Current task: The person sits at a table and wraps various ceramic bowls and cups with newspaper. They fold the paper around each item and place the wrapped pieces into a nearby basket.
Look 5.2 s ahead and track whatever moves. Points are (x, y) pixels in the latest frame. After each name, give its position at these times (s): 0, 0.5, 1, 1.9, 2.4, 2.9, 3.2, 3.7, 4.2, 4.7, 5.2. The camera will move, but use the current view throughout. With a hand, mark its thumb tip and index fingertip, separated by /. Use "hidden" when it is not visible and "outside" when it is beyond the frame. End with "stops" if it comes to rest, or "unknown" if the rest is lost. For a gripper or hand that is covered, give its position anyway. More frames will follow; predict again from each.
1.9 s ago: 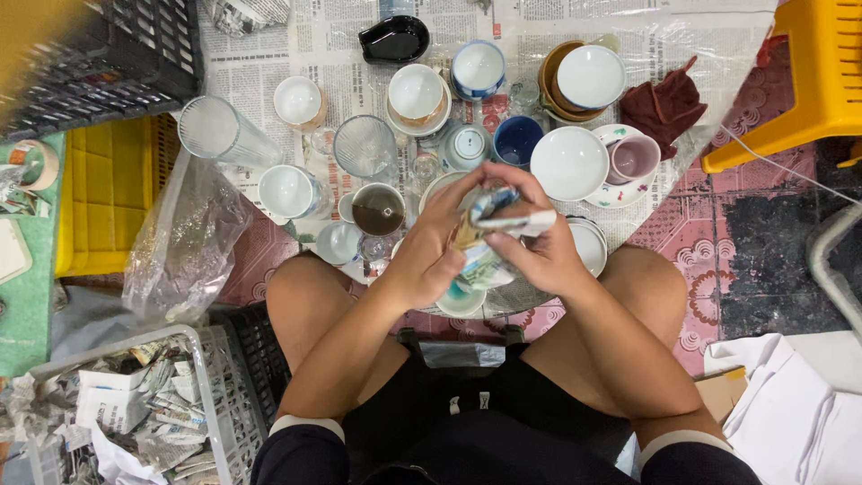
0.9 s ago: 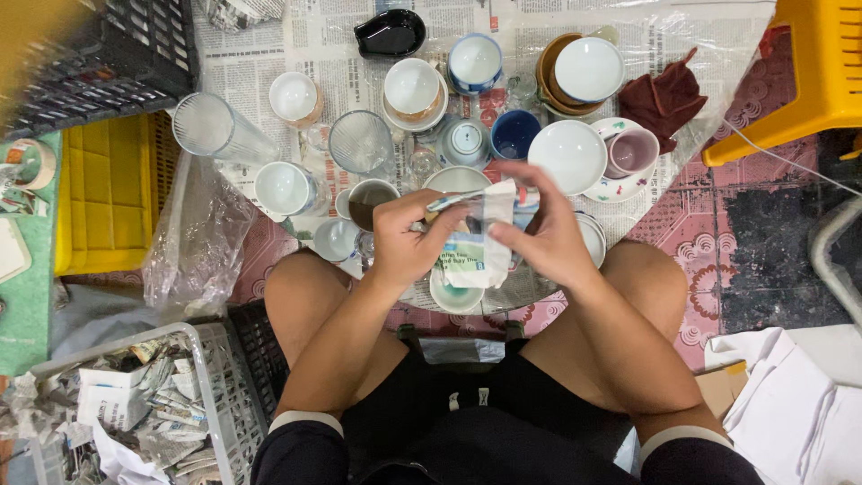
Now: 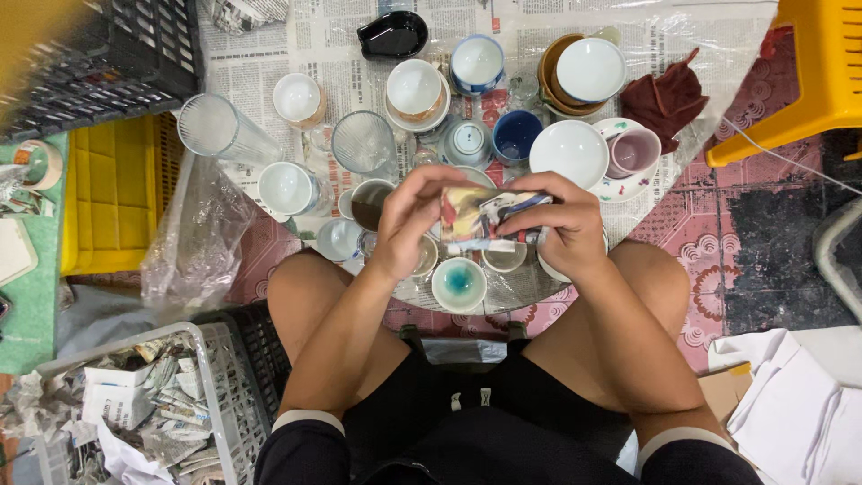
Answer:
colorful printed newspaper piece: (485, 217) (475, 231) (487, 228) (483, 237) (476, 208) (484, 220) (478, 221) (358, 323) (194, 374) (175, 375) hidden
left hand: (439, 208)/(453, 188) (469, 226)/(471, 203) (468, 228)/(487, 209) (486, 239)/(482, 224) (468, 213)/(473, 187) (460, 227)/(478, 232) (466, 221)/(472, 207) (341, 344)/(339, 326) (173, 381)/(173, 375) (175, 366)/(166, 370) (186, 344)/(188, 344)
right hand: (536, 228)/(504, 224) (493, 232)/(504, 212) (507, 218)/(506, 199) (509, 215)/(503, 204) (498, 215)/(495, 203) (520, 232)/(503, 235) (504, 252)/(485, 243) (386, 321)/(371, 307) (303, 447)/(265, 426) (294, 483)/(259, 474) (308, 469)/(280, 458)

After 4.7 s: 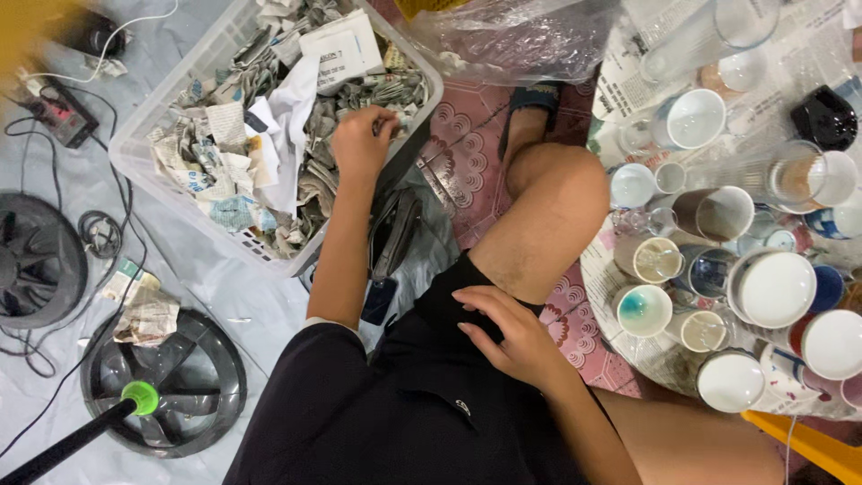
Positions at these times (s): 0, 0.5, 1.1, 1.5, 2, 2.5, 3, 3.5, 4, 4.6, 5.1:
left hand: (395, 122)/(389, 116) (402, 114)/(399, 115) (755, 321)/(782, 318) outside outside outside (861, 168)/(861, 101) (812, 297)/(834, 277) (786, 353)/(788, 292) (805, 254)/(814, 306) (820, 285)/(820, 314)
right hand: (461, 331)/(457, 296) (482, 335)/(480, 305) (659, 366)/(675, 334) outside (828, 35)/(824, 20) (821, 9)/outside outside outside (769, 397)/(820, 386) (802, 429)/(848, 432) (822, 393)/(852, 398)

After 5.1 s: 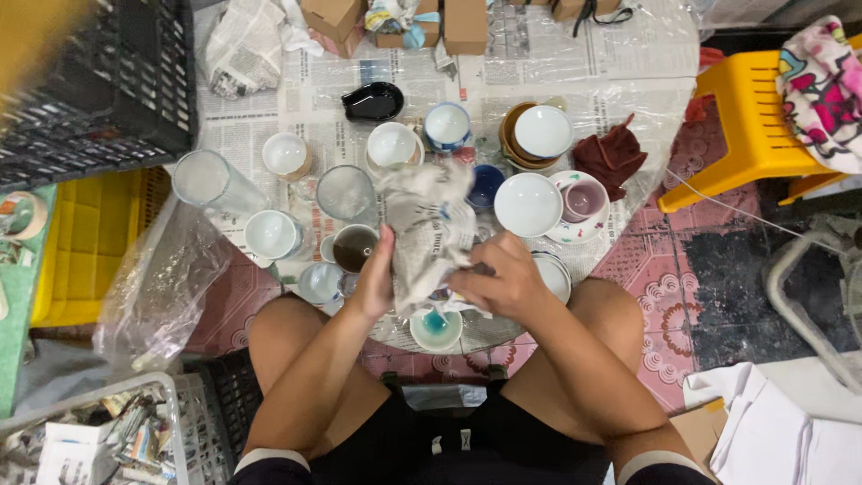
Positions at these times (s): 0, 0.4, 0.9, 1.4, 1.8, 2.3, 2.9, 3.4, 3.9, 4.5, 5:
crumpled newspaper sheet with text and color photo: (428, 232) (399, 224) (437, 243) (444, 247) (442, 246) (440, 245) (439, 262) (436, 207) (427, 263) (432, 243) (462, 260)
white ceramic cup with blue pattern: hidden (495, 222) (618, 130) (593, 142) (588, 142) (582, 145) (574, 155) stops
left hand: (383, 229)/(427, 220) (357, 217)/(384, 204) (384, 224)/(404, 209) (387, 225)/(407, 210) (389, 228)/(409, 211) (389, 225)/(412, 210) (391, 223)/(400, 203) (413, 231)/(389, 184) (403, 244)/(384, 211) (381, 213)/(381, 211) (414, 240)/(413, 235)
right hand: (445, 284)/(445, 277) (514, 255)/(523, 238) (634, 137)/(628, 139) (611, 137)/(591, 150) (614, 134)/(581, 148) (633, 130)/(600, 136) (469, 238)/(465, 216) (489, 209)/(504, 171) (469, 236)/(465, 213) (487, 230)/(480, 191) (500, 216)/(502, 198)

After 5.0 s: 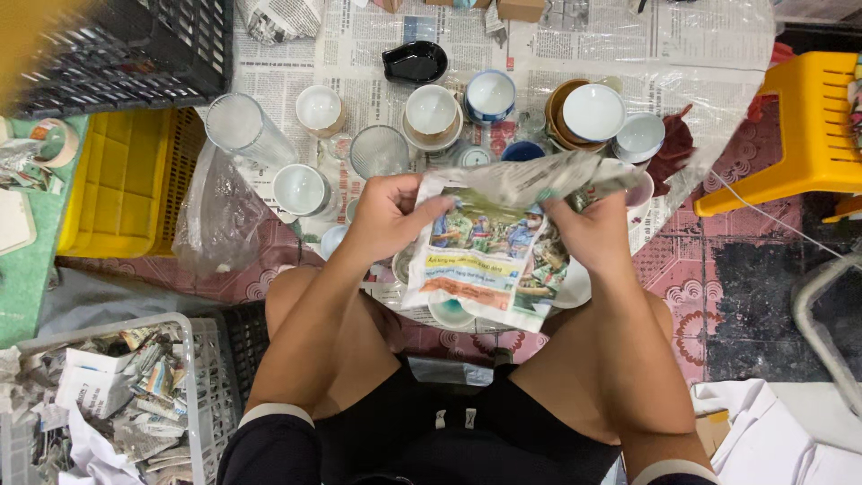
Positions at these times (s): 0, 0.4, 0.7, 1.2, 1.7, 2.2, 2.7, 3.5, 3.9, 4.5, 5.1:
crumpled newspaper sheet with text and color photo: (498, 236) (486, 229) (486, 233) (483, 209) (468, 205) (482, 192) (473, 258) (490, 195) (495, 202) (479, 198) (479, 190)
left hand: (448, 209)/(446, 203) (439, 210)/(443, 182) (417, 201)/(419, 202) (413, 183)/(427, 148) (422, 193)/(427, 183) (436, 203)/(408, 139) (462, 257)/(461, 240) (450, 200)/(452, 181) (449, 202)/(451, 190) (444, 193)/(447, 184) (445, 188)/(449, 175)
right hand: (542, 194)/(548, 175) (522, 223)/(521, 178) (532, 218)/(536, 181) (548, 196)/(546, 188) (579, 221)/(554, 194) (537, 188)/(565, 146) (523, 237)/(529, 176) (511, 218)/(510, 196) (521, 201)/(524, 183) (536, 187)/(564, 162) (520, 203)/(554, 149)

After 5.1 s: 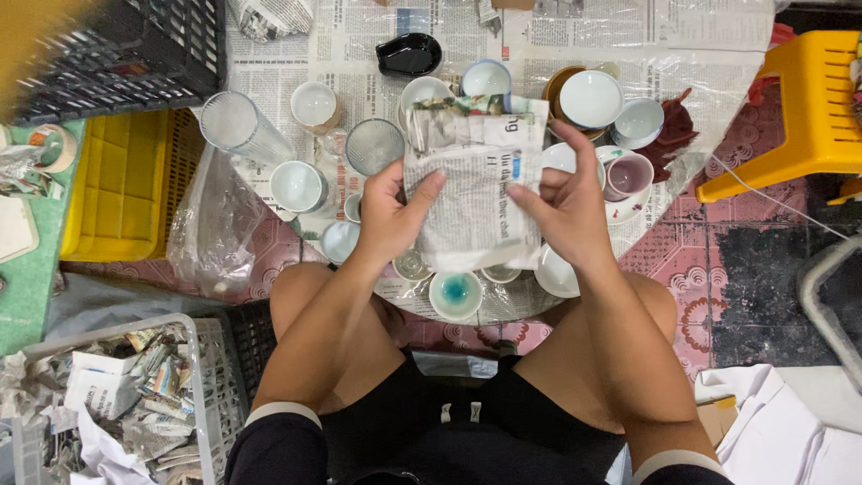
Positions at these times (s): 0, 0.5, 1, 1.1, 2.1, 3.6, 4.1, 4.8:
crumpled newspaper sheet with text and color photo: (475, 182) (470, 176) (483, 193) (485, 197) (491, 237) (473, 220) (479, 210) (486, 249)
left hand: (440, 181)/(444, 167) (426, 180)/(429, 162) (438, 195)/(439, 175) (439, 197)/(440, 173) (454, 214)/(455, 207) (438, 207)/(455, 207) (435, 220)/(457, 187) (477, 233)/(475, 223)
right hand: (517, 193)/(551, 137) (508, 216)/(507, 178) (525, 193)/(521, 172) (527, 191)/(525, 173) (516, 234)/(530, 173) (519, 203)/(508, 203) (508, 198)/(525, 172) (501, 227)/(499, 212)

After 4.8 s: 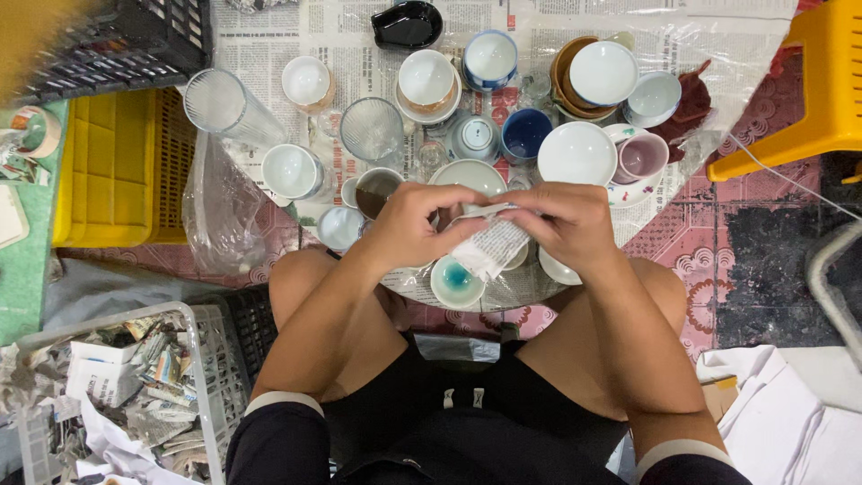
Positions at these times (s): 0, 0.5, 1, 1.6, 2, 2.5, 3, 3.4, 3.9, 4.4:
crumpled newspaper sheet with text and color photo: (489, 237) (484, 189) (490, 189) (491, 194) (483, 201) (483, 186) (477, 195) (476, 187) (453, 197) (179, 343)
left hand: (480, 221)/(477, 210) (462, 182)/(448, 171) (460, 193)/(458, 176) (455, 194)/(466, 172) (457, 186)/(466, 166) (476, 197)/(476, 178) (449, 204)/(477, 190) (453, 198)/(467, 170) (442, 206)/(446, 192) (177, 352)/(160, 345)
right hand: (505, 214)/(502, 199) (500, 207)/(497, 172) (509, 194)/(505, 184) (539, 205)/(501, 209) (509, 210)/(509, 195) (497, 196)/(503, 186) (503, 212)/(495, 179) (495, 191)/(497, 168) (476, 201)/(473, 187) (363, 381)/(328, 359)

